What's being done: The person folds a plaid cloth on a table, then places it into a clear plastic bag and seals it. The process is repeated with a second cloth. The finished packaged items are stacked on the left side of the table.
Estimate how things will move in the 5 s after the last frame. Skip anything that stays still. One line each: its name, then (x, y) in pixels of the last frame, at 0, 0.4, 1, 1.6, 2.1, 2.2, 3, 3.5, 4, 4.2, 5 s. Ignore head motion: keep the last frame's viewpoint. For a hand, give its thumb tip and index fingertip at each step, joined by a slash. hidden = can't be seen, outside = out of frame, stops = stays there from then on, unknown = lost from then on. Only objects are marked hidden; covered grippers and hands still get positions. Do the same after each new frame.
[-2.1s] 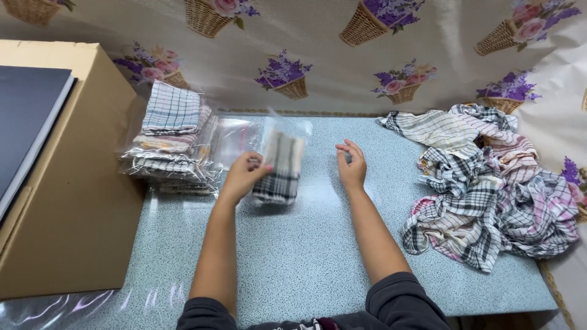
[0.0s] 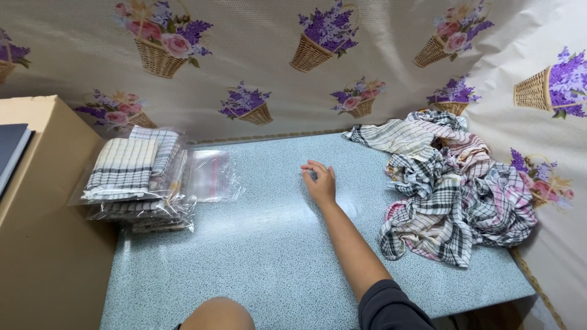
white plaid cloth with black and yellow stripes: (399, 136) (399, 136) (399, 136) (399, 136) (399, 136) (392, 137) (316, 171) (304, 182) (307, 185) (310, 185) (301, 202)
right hand: (304, 171)/(302, 169) (307, 170)/(306, 164) (313, 166)/(316, 155) (292, 172)/(300, 158) (347, 147)/(367, 139) (342, 150)/(363, 143) (270, 185)/(283, 178) (273, 187)/(271, 183) (268, 200)/(269, 186) (271, 199)/(272, 194) (283, 181)/(291, 184)

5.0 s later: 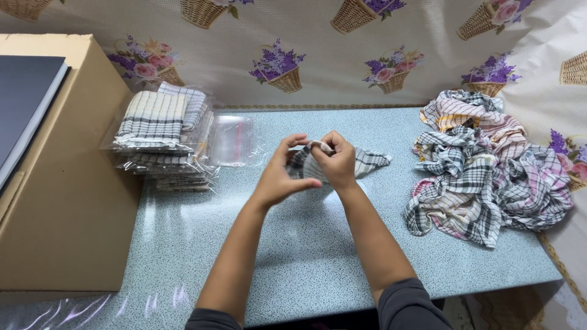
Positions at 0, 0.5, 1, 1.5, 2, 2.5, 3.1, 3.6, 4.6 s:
white plaid cloth with black and yellow stripes: (335, 165) (313, 182) (318, 180) (310, 159) (309, 172) (309, 175) (318, 160) (331, 156) (327, 159)
left hand: (323, 183)/(303, 135) (271, 144)/(276, 138) (252, 142)/(242, 124) (220, 129)/(225, 124) (201, 152)/(193, 133) (185, 152)/(179, 159) (252, 113)/(254, 92) (285, 158)/(269, 156) (262, 196)/(259, 198)
right hand: (313, 148)/(321, 151) (331, 180)/(335, 185) (363, 154)/(358, 135) (367, 156)/(363, 140) (439, 132)/(418, 132) (431, 148)/(448, 137) (379, 113)/(379, 105) (340, 125)/(339, 117) (307, 138)/(319, 121)

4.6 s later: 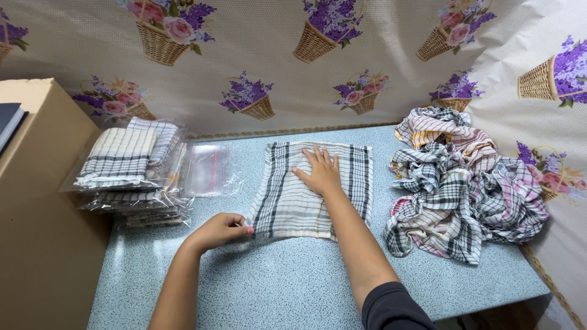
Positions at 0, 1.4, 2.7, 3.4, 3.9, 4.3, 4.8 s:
white plaid cloth with black and yellow stripes: (312, 191) (297, 202) (296, 196) (294, 185) stops
left hand: (249, 232)/(247, 234) (276, 168)/(255, 156) (276, 166)/(254, 152) (280, 173)/(269, 166) (285, 187)/(263, 171) (287, 191)/(263, 171) (276, 181)/(272, 172)
right hand: (292, 169)/(304, 151) (298, 168)/(306, 156) (300, 165)/(311, 149) (291, 170)/(293, 163) (314, 182)/(322, 167) (314, 182)/(322, 167) (297, 202)/(301, 196)

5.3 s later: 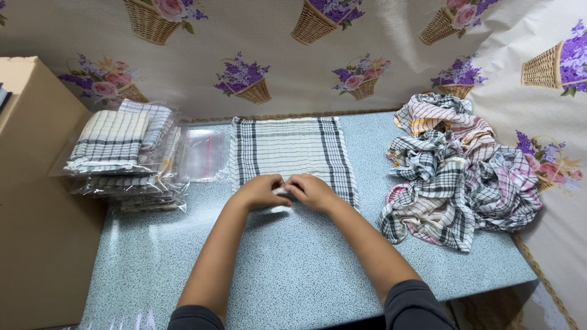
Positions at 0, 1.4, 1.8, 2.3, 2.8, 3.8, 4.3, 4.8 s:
white plaid cloth with black and yellow stripes: (290, 163) (295, 176) (291, 190) (290, 190) (290, 186) (276, 170) (268, 166) (264, 164)
left hand: (290, 204)/(283, 196) (234, 184)/(241, 184) (236, 169)/(237, 164) (235, 171)/(237, 162) (236, 170)/(233, 168) (221, 147)/(217, 139) (206, 134)/(201, 129) (201, 131)/(195, 127)
right hand: (286, 189)/(287, 192) (375, 169)/(365, 174) (342, 165)/(339, 160) (340, 165)/(339, 160) (338, 157)/(340, 159) (329, 161)/(335, 159) (336, 171)/(339, 165) (330, 179)/(328, 172)

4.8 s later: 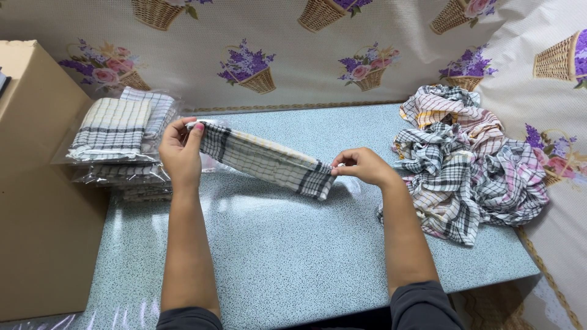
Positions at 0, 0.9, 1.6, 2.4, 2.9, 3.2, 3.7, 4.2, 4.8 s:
white plaid cloth with black and yellow stripes: (266, 159) (275, 150) (293, 168) (293, 167) (295, 166) (295, 166) (295, 166) (294, 165) (296, 173)
left hand: (201, 125)/(195, 121) (204, 131)/(197, 126) (229, 148)/(226, 140) (283, 169)/(275, 153) (284, 167)/(270, 150) (254, 157)/(241, 140) (240, 163)/(233, 164) (247, 162)/(236, 160) (267, 151)/(265, 152)
right hand: (332, 175)/(331, 168) (355, 142)/(353, 133) (354, 142)/(354, 130) (283, 196)/(293, 156) (301, 174)/(319, 144) unknown

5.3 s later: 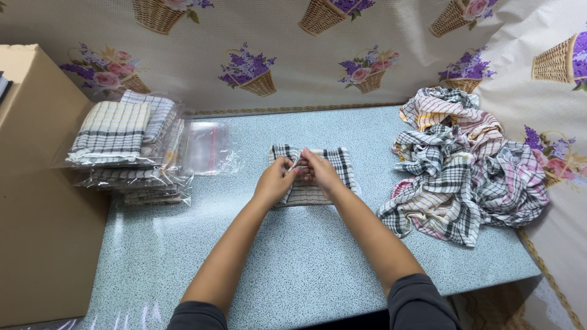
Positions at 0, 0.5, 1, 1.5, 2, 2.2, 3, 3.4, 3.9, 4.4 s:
white plaid cloth with black and yellow stripes: (312, 178) (312, 177) (312, 174) (313, 174) (313, 175) (313, 176) (315, 169) (309, 164) (315, 166) (308, 162)
left hand: (298, 174)/(295, 169) (305, 188)/(301, 179) (312, 196)/(318, 190) (314, 185)/(309, 176) (305, 183)/(289, 160) (311, 195)/(289, 159) (246, 144)/(237, 130) (238, 143)/(225, 133) (233, 145)/(222, 136) (257, 144)/(259, 134)
right hand: (302, 150)/(297, 158) (299, 154)/(301, 147) (305, 151)/(307, 146) (305, 154)/(309, 150) (306, 154)/(306, 152) (305, 152)/(305, 151) (263, 171)/(277, 149) (262, 206)/(264, 167) (262, 181)/(275, 152) (263, 212)/(263, 171)

